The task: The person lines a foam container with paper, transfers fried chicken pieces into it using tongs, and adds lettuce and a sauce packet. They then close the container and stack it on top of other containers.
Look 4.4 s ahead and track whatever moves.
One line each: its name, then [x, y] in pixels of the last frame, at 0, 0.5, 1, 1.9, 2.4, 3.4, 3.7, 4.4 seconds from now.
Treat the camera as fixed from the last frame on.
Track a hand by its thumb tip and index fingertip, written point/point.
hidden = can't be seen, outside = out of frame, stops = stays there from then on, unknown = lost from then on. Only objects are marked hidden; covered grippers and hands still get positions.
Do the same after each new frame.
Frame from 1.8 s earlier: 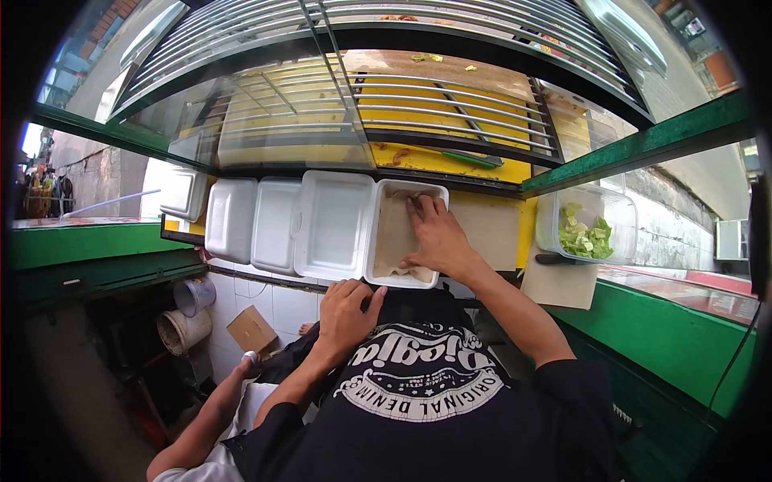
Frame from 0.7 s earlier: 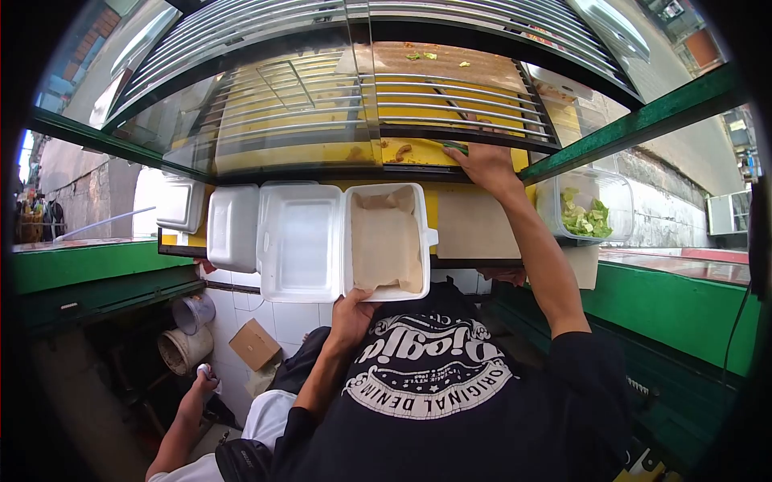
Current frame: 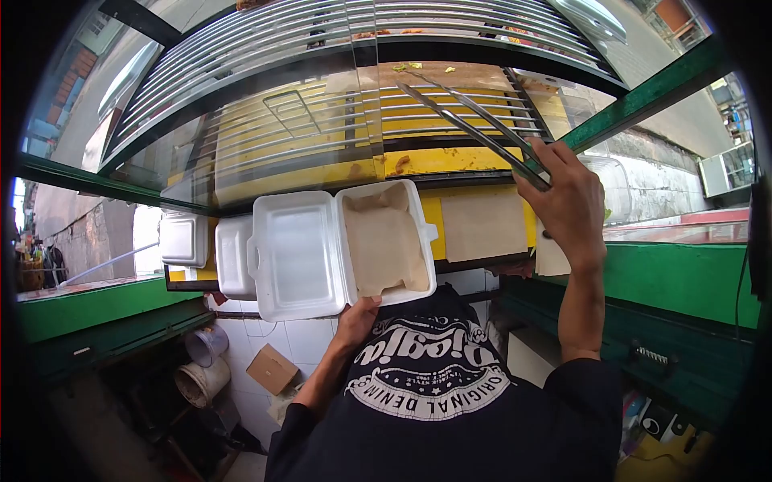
white foam clamshell container: [343, 251] [337, 254] [338, 249] [362, 243] [347, 252] [342, 251] [357, 245] [361, 245]
brown paper liner: [385, 243] [380, 245] [380, 242] [405, 237] [390, 245] [387, 246] [403, 242] [406, 243]
metal tongs with green grips: [479, 127] [381, 65] [392, 69] [494, 207] [459, 139] [435, 89] [429, 77] [478, 111]
fried chicken piece: hidden hidden hidden [410, 177] [373, 217] [374, 220] [391, 215] [391, 214]
left hand: [371, 297]/[382, 279] [368, 303]/[377, 286] [365, 296]/[377, 279] [392, 292]/[400, 281] [381, 305]/[392, 296] [372, 310]/[382, 299] [386, 301]/[395, 293] [392, 300]/[404, 296]
right hand: [524, 179]/[534, 147] [400, 61]/[405, 56] [412, 69]/[418, 57] [551, 249]/[551, 205] [532, 174]/[521, 130] [372, 69]/[377, 61] [450, 100]/[461, 105] [521, 157]/[539, 126]

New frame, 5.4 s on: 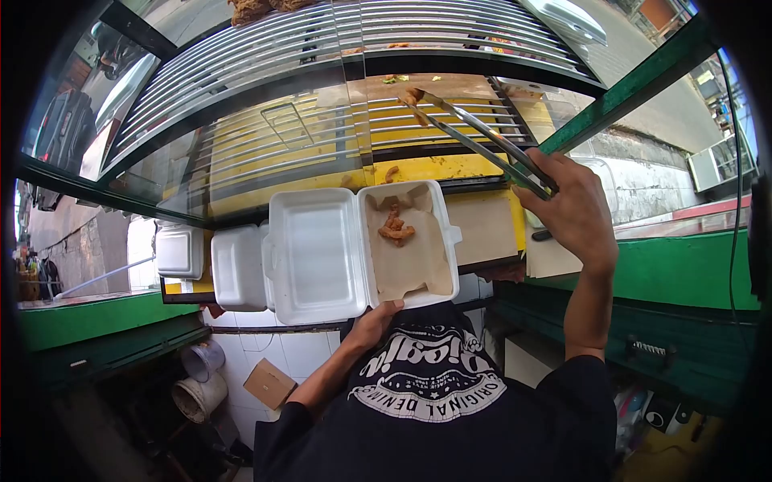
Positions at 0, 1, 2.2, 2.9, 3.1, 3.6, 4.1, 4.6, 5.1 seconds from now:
white foam clamshell container: [363, 249] [354, 257] [363, 253] [359, 257] [356, 256] [363, 250] [362, 255] [344, 261] [332, 262]
brown paper liner: [409, 245] [400, 253] [409, 252] [405, 255] [401, 254] [410, 246] [408, 253] [387, 265] [372, 266]
metal tongs with green grips: [485, 142] [424, 81] [491, 181] [414, 76] [415, 75] [486, 138] [482, 220] [443, 246] [429, 268]
fried chicken piece: [416, 105] [403, 222] [411, 220] [405, 225] [401, 223] [409, 215] hidden hidden hidden
fried chicken piece: hidden hidden hidden hidden hidden [437, 95] [392, 196] hidden hidden
left hand: [397, 305]/[406, 292] [390, 311]/[397, 309] [396, 306]/[407, 293] [386, 308]/[392, 312] [389, 311]/[397, 312] [399, 300]/[409, 297] [391, 307]/[405, 293] [370, 317]/[378, 316] [351, 320]/[361, 321]
right hand: [525, 189]/[533, 157] [442, 97]/[453, 78] [543, 220]/[546, 190] [425, 86]/[437, 71] [430, 75]/[432, 61] [519, 179]/[530, 159] [524, 276]/[535, 237] [492, 289]/[493, 253] [493, 305]/[484, 270]

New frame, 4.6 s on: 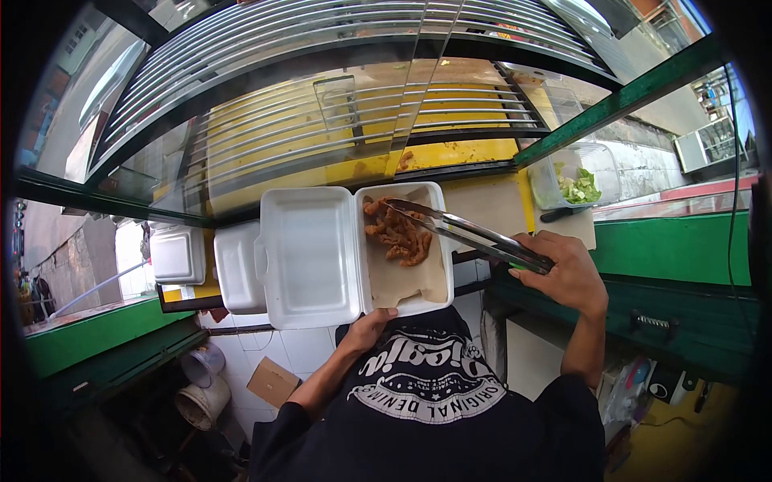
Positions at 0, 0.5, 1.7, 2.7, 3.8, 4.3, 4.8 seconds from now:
white foam clamshell container: [359, 254] [346, 255] [390, 249] [442, 237] [448, 237] stops
brown paper liner: [405, 255] [388, 258] [431, 250] [480, 245] [485, 243] [487, 247] [489, 248]
metal tongs with green grips: [470, 234] [460, 256] [351, 217] [602, 201] [610, 179] [611, 184] [595, 180]
green lettuce leaf: hidden hidden hidden hidden [566, 190] [489, 230] [490, 226]
sliding glass door: [320, 108] [320, 108] [472, 73] [465, 95] stops
left hand: [391, 310]/[399, 308] [371, 315]/[381, 315] [412, 306]/[420, 300] [473, 292]/[471, 287] [476, 284]/[473, 286] [479, 283]/[476, 284] [482, 279]/[480, 278]
right hand: [521, 273]/[520, 238] [527, 289]/[516, 256] [392, 198]/[385, 136] [641, 249]/[642, 213] [650, 190]/[645, 173] [654, 195]/[645, 172] [635, 181]/[625, 170]

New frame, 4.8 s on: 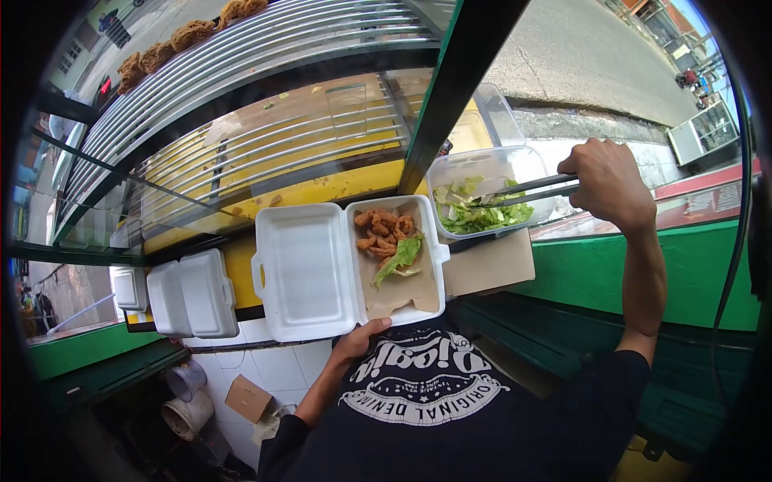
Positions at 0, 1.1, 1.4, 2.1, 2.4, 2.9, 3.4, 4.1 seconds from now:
brown paper liner: [399, 282] [415, 291] [417, 291] [424, 289] stops
metal tongs with green grips: [526, 193] [490, 205] [510, 203] [553, 190] [505, 202] [526, 197] [525, 204] [537, 197]
bunch of chopped lettuce: [470, 205] [392, 280] [393, 279] [392, 287] [392, 286] [393, 286] [394, 285] hidden
bunch of chopped lettuce: hidden [452, 217] [456, 213] [384, 276] [384, 277] [384, 275] [386, 275] hidden
bunch of chopped lettuce: hidden hidden hidden hidden hidden [466, 217] [447, 213] [394, 272]
right hand: [588, 189]/[573, 175] [550, 195]/[530, 178] [575, 200]/[556, 188] [611, 208]/[598, 175] [563, 203]/[546, 183] [584, 204]/[570, 178] [592, 214]/[576, 190] [592, 199]/[578, 182]

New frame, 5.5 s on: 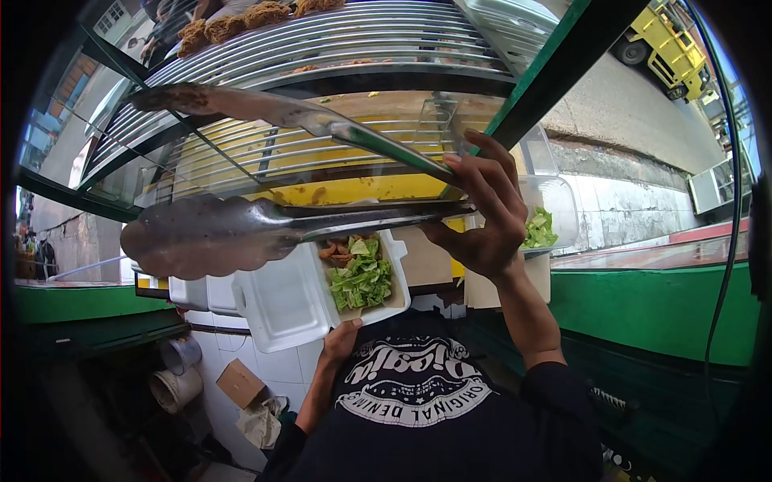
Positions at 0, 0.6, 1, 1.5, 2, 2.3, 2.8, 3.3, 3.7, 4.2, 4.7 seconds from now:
white foam clamshell container: [323, 287] [324, 290] [337, 279] [331, 264] [326, 267] [325, 274] [330, 273] [372, 260] [420, 252] [429, 263] [421, 267]
brown paper liner: [380, 304] [398, 295] [416, 287] [417, 289] [410, 311] [403, 322] [413, 322] [451, 310] [493, 301] [500, 294] [494, 293]
metal tongs with green grips: [326, 175] [312, 154] [310, 185] [510, 232] [473, 152] [477, 154] [500, 156] stops
bunch of chopped lettuce: [361, 280] [366, 278] [380, 273] [380, 271] [377, 281] [374, 289] [382, 290] [423, 279] [467, 269] [471, 272] [464, 272]
sliding glass door: [362, 127] [459, 62] [556, 76] [556, 76] [556, 76] [556, 76] [569, 68] [568, 77] [555, 82] [450, 89] [450, 89]
left hand: [355, 323]/[366, 315] [375, 330]/[375, 315] [379, 313]/[384, 317] [377, 319]/[384, 304] [360, 326]/[373, 326] [354, 336]/[366, 335] [362, 337]/[370, 333] [404, 328]/[409, 328] [453, 315]/[454, 317] [469, 316]/[469, 299] [464, 318]/[466, 304]
right hand: [422, 215]/[445, 156] [442, 188]/[477, 121] [419, 191]/[441, 125] [514, 277]/[535, 255] [490, 178]/[509, 142] [490, 163]/[500, 151] [418, 67]/outside [559, 98]/[638, 64] [616, 125]/[669, 106] [574, 124]/[577, 120] [556, 151]/[555, 146]

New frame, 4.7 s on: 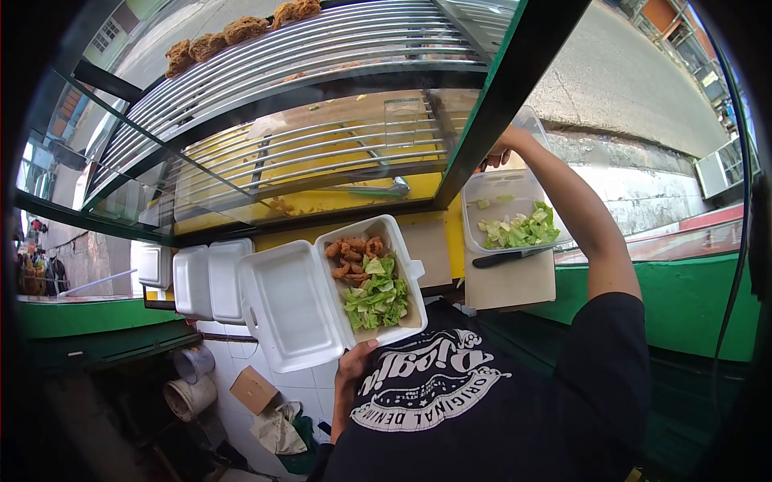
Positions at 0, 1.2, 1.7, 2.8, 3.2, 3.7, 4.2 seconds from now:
white foam clamshell container: [332, 294] [342, 282] [339, 282] [345, 279] [339, 269] [373, 265] [382, 263]
bunch of chopped lettuce: [376, 298] [375, 294] [371, 293] [368, 289] [359, 283] hidden hidden
black sauce packet: hidden [482, 165] [482, 163] [390, 287] [381, 281] hidden hidden
left hand: [371, 342]/[384, 328] [376, 336]/[389, 324] [375, 335]/[390, 326] [383, 329]/[389, 315] [377, 316]/[367, 297] [357, 303]/[355, 274] [378, 295]/[366, 266]
right hand: [478, 161]/[481, 156] [472, 139]/[473, 135] [474, 151]/[475, 149] [394, 285]/[410, 251] [411, 255]/[411, 259] [420, 249]/[411, 251] [424, 254]/[418, 250]

